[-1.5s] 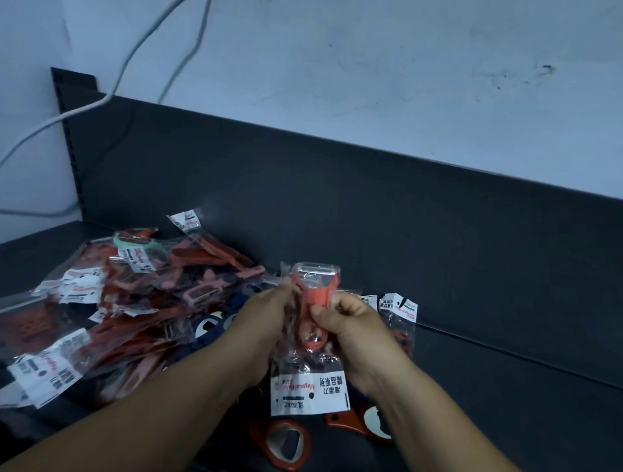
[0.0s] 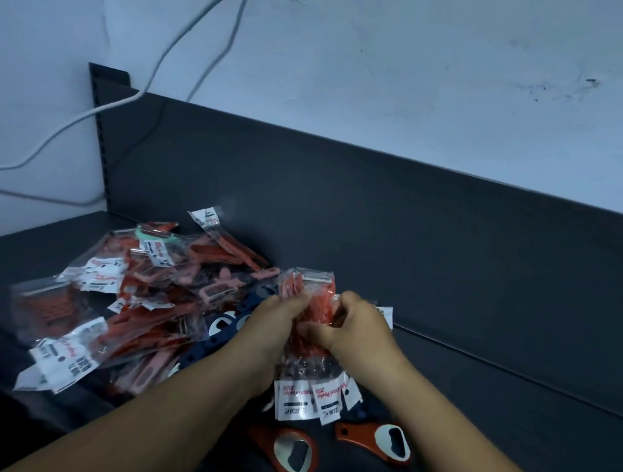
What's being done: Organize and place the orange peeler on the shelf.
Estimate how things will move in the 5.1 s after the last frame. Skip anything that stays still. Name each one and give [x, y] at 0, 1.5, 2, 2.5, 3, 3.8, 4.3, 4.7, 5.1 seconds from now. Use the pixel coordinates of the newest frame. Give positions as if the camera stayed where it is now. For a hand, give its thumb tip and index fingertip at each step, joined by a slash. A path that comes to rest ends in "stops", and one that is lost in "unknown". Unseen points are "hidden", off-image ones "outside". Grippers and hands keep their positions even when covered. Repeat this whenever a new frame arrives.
bunch of packaged orange peelers: [310, 339] [147, 292] [192, 306] [188, 309] [177, 313] [233, 326] [130, 316] [19, 332] [55, 327]
packaged orange peeler: hidden [218, 226] [209, 303] hidden hidden hidden hidden hidden hidden
packaged orange peeler: [230, 243] [230, 243] [230, 243] [239, 251] [239, 241] [255, 319] hidden hidden hidden
packaged orange peeler: hidden hidden hidden hidden hidden hidden hidden [134, 326] [170, 273]
left hand: [313, 294]/[322, 302] [144, 268]/[153, 269] [193, 272]/[202, 277] [191, 286]/[190, 280] [181, 288]/[180, 283] [228, 271]/[240, 283] [136, 282]/[144, 277] [25, 298]/[38, 291] [59, 291]/[76, 286]
right hand: [297, 324]/[318, 316] [224, 227]/[212, 215] [221, 282]/[214, 291] [247, 269]/[244, 250] [252, 249]/[250, 250] [262, 276]/[253, 282] [216, 272]/[204, 255] [139, 328]/[134, 295] [197, 270]/[189, 276]

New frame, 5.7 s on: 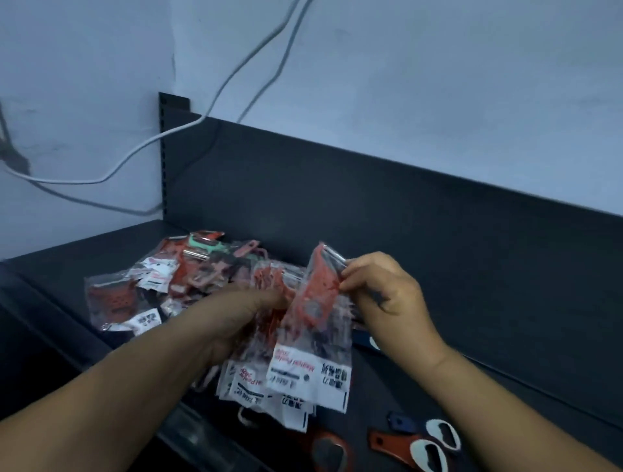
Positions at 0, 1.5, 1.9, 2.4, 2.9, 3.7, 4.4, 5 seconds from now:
bunch of packaged orange peelers: [268, 341] outside outside outside outside hidden hidden hidden
left hand: [290, 306]/[293, 312] outside/[596, 438] outside outside/[605, 438] outside/[580, 451] unknown
right hand: [352, 284]/[342, 286] outside outside outside outside/[612, 443] unknown

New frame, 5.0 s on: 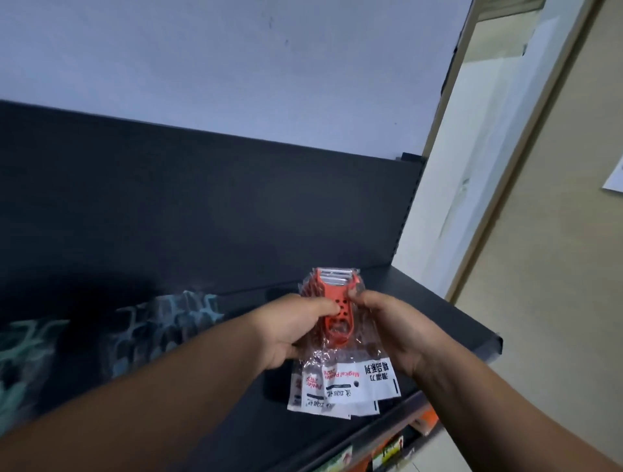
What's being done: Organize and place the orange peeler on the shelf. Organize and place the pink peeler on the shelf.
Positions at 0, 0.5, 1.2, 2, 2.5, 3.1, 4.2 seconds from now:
bunch of packaged orange peelers: [338, 339] [414, 276] [414, 264] [425, 263] [423, 281] hidden hidden
left hand: [340, 308]/[346, 318] [400, 266]/[409, 270] [396, 254]/[404, 264] [385, 250]/[364, 259] [375, 259]/[348, 231] outside unknown
right hand: [348, 295]/[326, 302] [397, 259]/[386, 270] [388, 250]/[390, 257] [407, 237]/[403, 254] [388, 246]/[381, 223] [93, 407]/[73, 324] unknown

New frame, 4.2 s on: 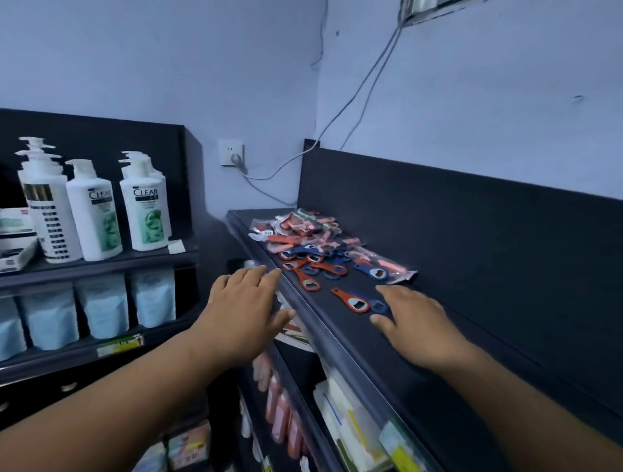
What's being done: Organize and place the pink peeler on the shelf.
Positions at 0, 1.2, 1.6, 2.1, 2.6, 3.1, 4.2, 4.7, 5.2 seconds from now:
second bunch of packaged orange peelers: hidden [295, 226] [304, 215] [301, 233] [312, 229] [302, 223] [309, 234] [325, 232] [334, 234]
packaged orange peeler: hidden hidden hidden [289, 218] [295, 201] hidden hidden hidden hidden
packaged orange peeler: hidden [258, 221] [258, 221] [258, 221] [258, 221] [258, 221] [285, 203] [314, 218] hidden
left hand: [298, 302]/[282, 258] [284, 220]/[287, 224] [297, 210]/[298, 212] [285, 223]/[280, 224] [293, 197]/[293, 202] [302, 210]/[298, 214] [286, 213]/[292, 200] [316, 220]/[316, 210] [330, 228]/[333, 213]
right hand: [370, 311]/[376, 281] [310, 225]/[314, 221] [304, 214]/[299, 209] [307, 227]/[302, 225] [318, 223]/[312, 222] [307, 217]/[304, 216] [312, 226]/[309, 224] [328, 226]/[326, 221] [348, 221]/[335, 223]

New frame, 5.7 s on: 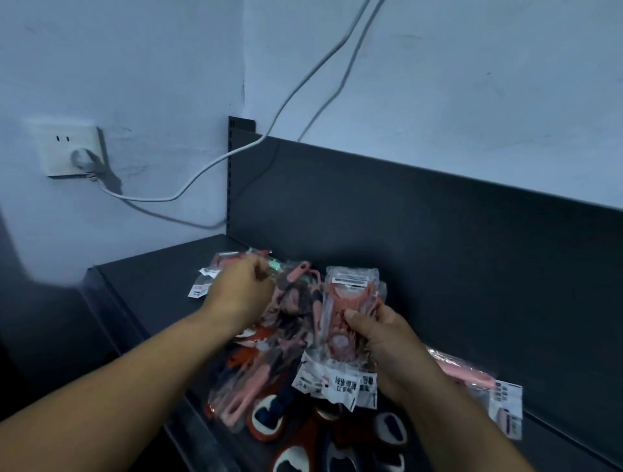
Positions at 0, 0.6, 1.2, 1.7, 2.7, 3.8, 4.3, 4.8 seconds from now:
second bunch of packaged orange peelers: [344, 333] [359, 322] [395, 341] [382, 321] [377, 318] [374, 325] [375, 325] [361, 331]
packaged orange peeler: hidden hidden hidden [304, 324] [330, 276] hidden hidden hidden
packaged orange peeler: hidden hidden hidden hidden hidden [299, 338] [315, 291] hidden
packaged green peeler: [273, 265] [272, 258] [305, 279] [327, 316] stops
left hand: [269, 278]/[267, 282] [273, 297]/[283, 284] [319, 288]/[306, 303] [335, 322]/[326, 322] [334, 266]/[330, 269] [306, 309]/[293, 312] [329, 250]/[324, 252] [365, 277]/[349, 279]
right hand: [344, 311]/[340, 303] [357, 302]/[359, 298] [389, 319]/[391, 315] [380, 300]/[380, 293] [370, 293]/[367, 287] [366, 311]/[369, 302] [365, 310]/[366, 302] [359, 308]/[359, 303]

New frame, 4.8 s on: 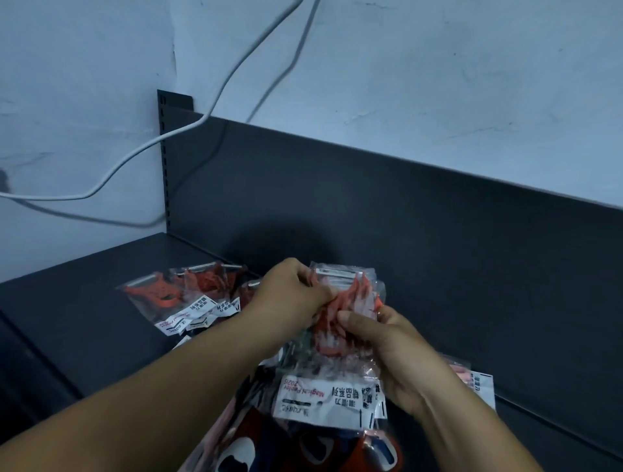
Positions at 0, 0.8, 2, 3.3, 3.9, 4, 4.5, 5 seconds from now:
second bunch of packaged orange peelers: [339, 343] [345, 338] [316, 320] [337, 320] [459, 384] [492, 407] outside outside
packaged orange peeler: hidden [272, 305] [303, 311] hidden hidden hidden hidden hidden
packaged orange peeler: hidden hidden hidden [238, 263] [443, 369] hidden hidden hidden
left hand: [339, 282]/[320, 283] [277, 313]/[262, 308] [306, 290]/[304, 298] [243, 253]/[234, 238] [462, 363]/[449, 355] [495, 383]/[506, 395] outside outside
right hand: [337, 320]/[333, 310] [336, 322]/[343, 308] [307, 300]/[305, 289] [326, 305]/[331, 299] [464, 357]/[457, 341] [506, 376]/[478, 357] outside outside

